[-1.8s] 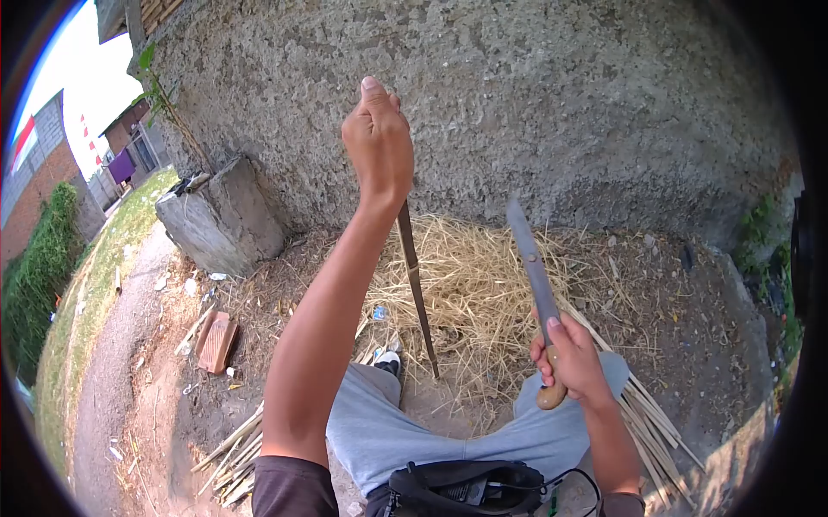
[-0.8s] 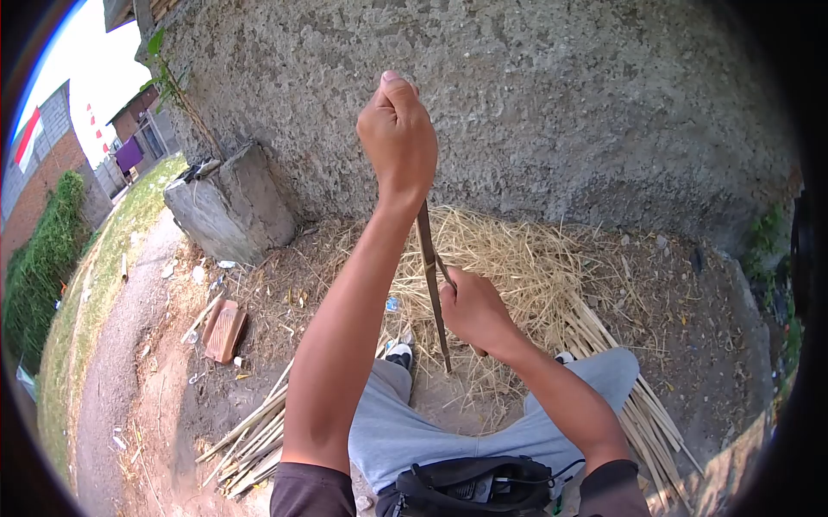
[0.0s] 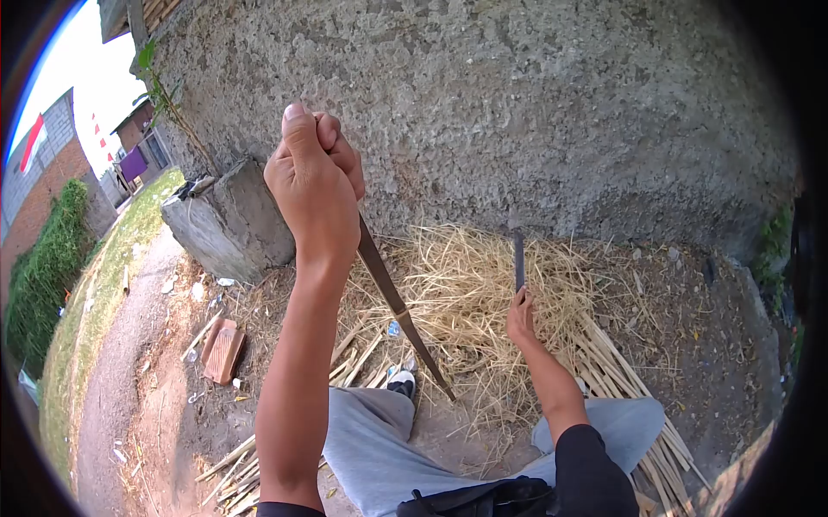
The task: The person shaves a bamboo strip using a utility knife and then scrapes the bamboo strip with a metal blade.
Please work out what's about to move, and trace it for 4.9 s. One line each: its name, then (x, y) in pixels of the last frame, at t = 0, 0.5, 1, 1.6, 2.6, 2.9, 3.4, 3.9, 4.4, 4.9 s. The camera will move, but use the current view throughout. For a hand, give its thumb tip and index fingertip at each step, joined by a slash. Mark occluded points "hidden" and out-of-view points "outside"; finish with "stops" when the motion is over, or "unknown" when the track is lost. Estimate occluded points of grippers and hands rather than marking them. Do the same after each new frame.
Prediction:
long bamboo strip: (395, 305) (394, 290) (391, 314) (416, 328) (421, 325) (428, 325) (426, 334) (438, 335) (444, 333) (437, 328)
knife with wooden handle: (520, 275) (508, 396) (523, 344) (449, 329) (457, 340) (466, 338) (465, 350) (485, 338) (484, 321) (459, 324)
left hand: (293, 104)/(327, 147) (309, 96)/(342, 135) (291, 103)/(330, 138) (336, 91)/(377, 132) (342, 88)/(385, 144) (360, 83)/(401, 123) (352, 92)/(392, 146) (378, 82)/(414, 144) (395, 77)/(432, 141) (384, 93)/(420, 149)
right hand: (517, 311)/(527, 287) (517, 422)/(522, 401) (542, 372)/(528, 356) (456, 346)/(443, 349) (475, 382)/(458, 385) (482, 379)/(461, 383) (477, 385)/(460, 388) (493, 374)/(474, 379) (484, 344)/(464, 356) (452, 348)/(442, 356)

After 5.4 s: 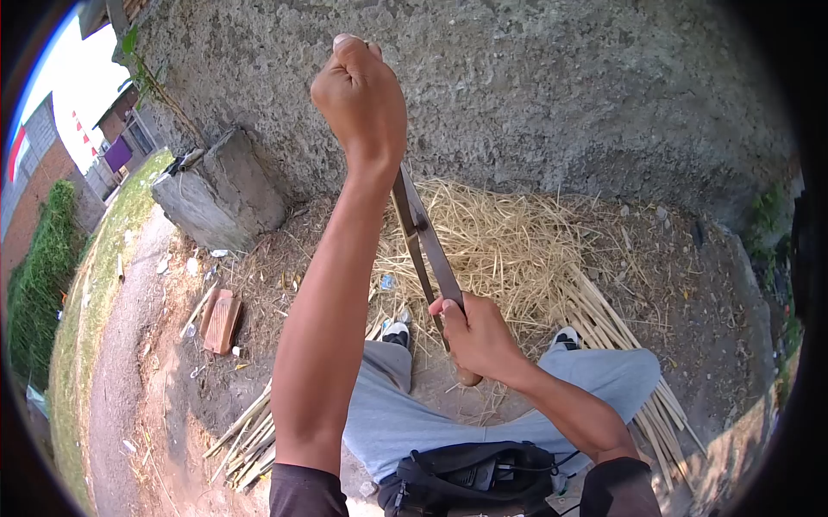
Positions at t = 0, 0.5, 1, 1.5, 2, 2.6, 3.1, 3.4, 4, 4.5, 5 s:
long bamboo strip: (411, 239) (425, 245) (413, 241) (409, 223) (411, 214) (409, 214) (394, 221) (398, 222) (385, 236) (374, 234) (375, 234)
knife with wooden handle: (442, 271) (462, 249) (447, 306) (455, 324) (464, 344) (456, 332) (448, 331) (466, 358) (440, 329) (433, 329) (451, 346)
left hand: (348, 42)/(386, 70) (368, 28)/(403, 83) (353, 32)/(389, 83) (345, 37)/(372, 62) (341, 40)/(367, 63) (336, 44)/(358, 65) (293, 63)/(313, 82) (291, 70)/(272, 125) (254, 90)/(255, 148) (248, 95)/(245, 157) (238, 99)/(238, 159)
right hand: (446, 298)/(436, 303) (450, 281)/(440, 291) (450, 319)/(445, 324) (457, 331)/(452, 338) (466, 349)/(469, 364) (461, 343)/(463, 353) (458, 347)/(464, 358) (471, 370)/(476, 377) (451, 347)/(456, 361) (445, 352)/(447, 358) (457, 360)/(467, 369)

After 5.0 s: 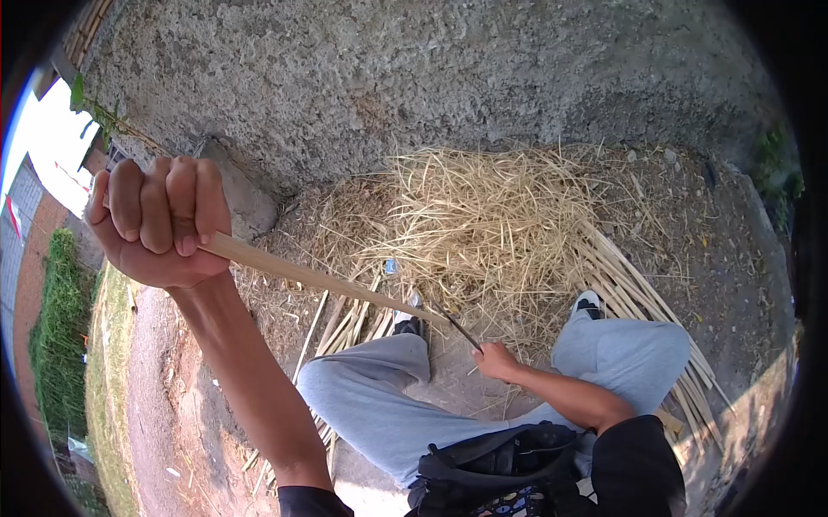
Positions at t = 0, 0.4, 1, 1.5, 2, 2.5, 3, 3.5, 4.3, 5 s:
long bamboo strip: (318, 280) (301, 273) (335, 268) (397, 269) (400, 234) (401, 253) (386, 252) (395, 254) (393, 259) (359, 247)
knife with wooden handle: (464, 333) (441, 319) (412, 274) (441, 258) (433, 248) (439, 256) (428, 252) (431, 242) (444, 279) (446, 318)
left hand: (101, 174)/(127, 243) (120, 130)/(138, 199) (147, 87)/(182, 140) (185, 36)/(230, 99) (229, 9)/(267, 58) (212, 21)/(254, 66) (207, 13)/(247, 64) (203, 31)/(248, 80) (184, 28)/(216, 112) (172, 66)/(193, 125)
right hand: (473, 348)/(484, 356) (458, 341)/(475, 356) (434, 314)/(435, 336) (466, 298)/(465, 327) (437, 292)/(434, 313) (452, 290)/(457, 321) (442, 281)/(448, 305) (439, 274)/(449, 299) (462, 316)/(474, 338) (455, 334)/(461, 344)

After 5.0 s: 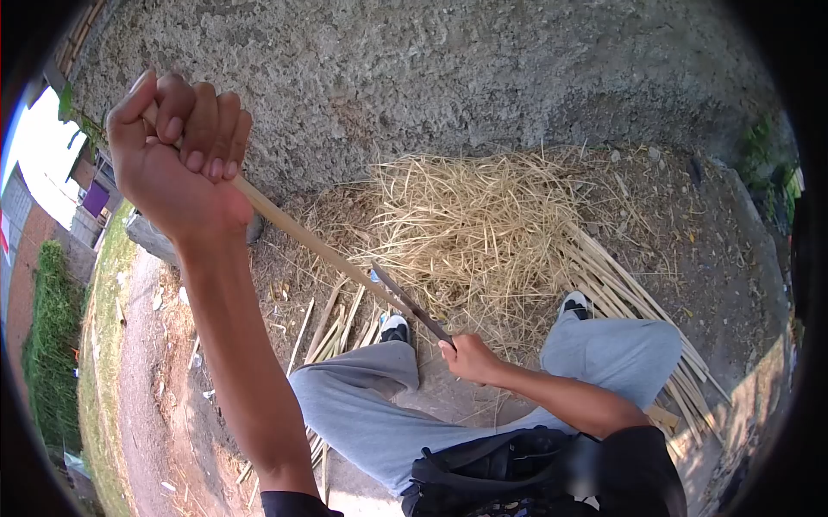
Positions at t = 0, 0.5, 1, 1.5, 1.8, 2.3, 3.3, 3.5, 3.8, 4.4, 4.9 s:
long bamboo strip: (330, 256) (305, 262) (309, 264) (309, 258) (306, 265) (302, 269) (299, 267) (297, 264) (290, 287) (285, 300) (277, 307)
knife with wooden handle: (430, 324) (440, 327) (449, 333) (466, 344) (421, 319) (451, 346) (478, 353) (462, 346) (482, 354) (479, 350) (468, 350)
left hand: (146, 81)/(165, 140) (116, 111)/(135, 166) (121, 144)/(132, 188) (122, 126)/(132, 183) (108, 148)/(121, 207) (111, 153)/(122, 205) (108, 163)/(122, 214) (109, 155)/(125, 207) (86, 203)/(107, 252) (74, 231)/(101, 285) (78, 245)/(102, 286)
right hand: (440, 340)/(446, 350) (448, 342)/(458, 350) (458, 343)/(471, 353) (476, 351)/(485, 356) (437, 342)/(442, 348) (456, 361)/(463, 368) (488, 368)/(494, 370) (470, 363)/(478, 372) (487, 364)/(494, 368) (482, 366)/(493, 374) (477, 362)/(484, 368)

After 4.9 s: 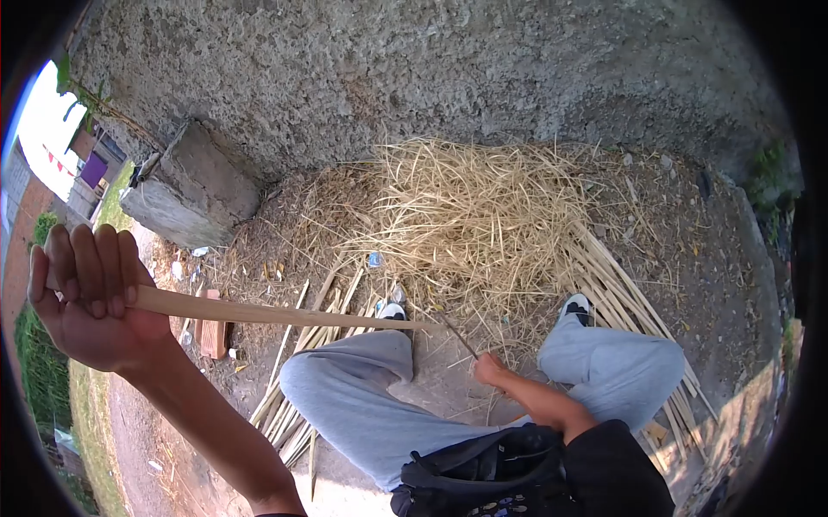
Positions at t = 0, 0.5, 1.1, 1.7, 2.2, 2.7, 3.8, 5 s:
long bamboo strip: (272, 315) (278, 312) (278, 309) (269, 369) (239, 338) (262, 358) (442, 310) (328, 256)
knife with wooden handle: (467, 346) (480, 353) (482, 354) (479, 350) (471, 329) (537, 352) (472, 287) (419, 289)
left hand: (41, 245)/(68, 294) (51, 243)/(73, 285) (59, 244)/(77, 285) unknown
right hand: (475, 360)/(482, 366) (483, 364)/(489, 374) (485, 372)/(494, 375) (488, 365)/(493, 364) (475, 343)/(484, 351) (549, 370)/(557, 364) (496, 301)/(466, 327) (432, 308)/(439, 332)

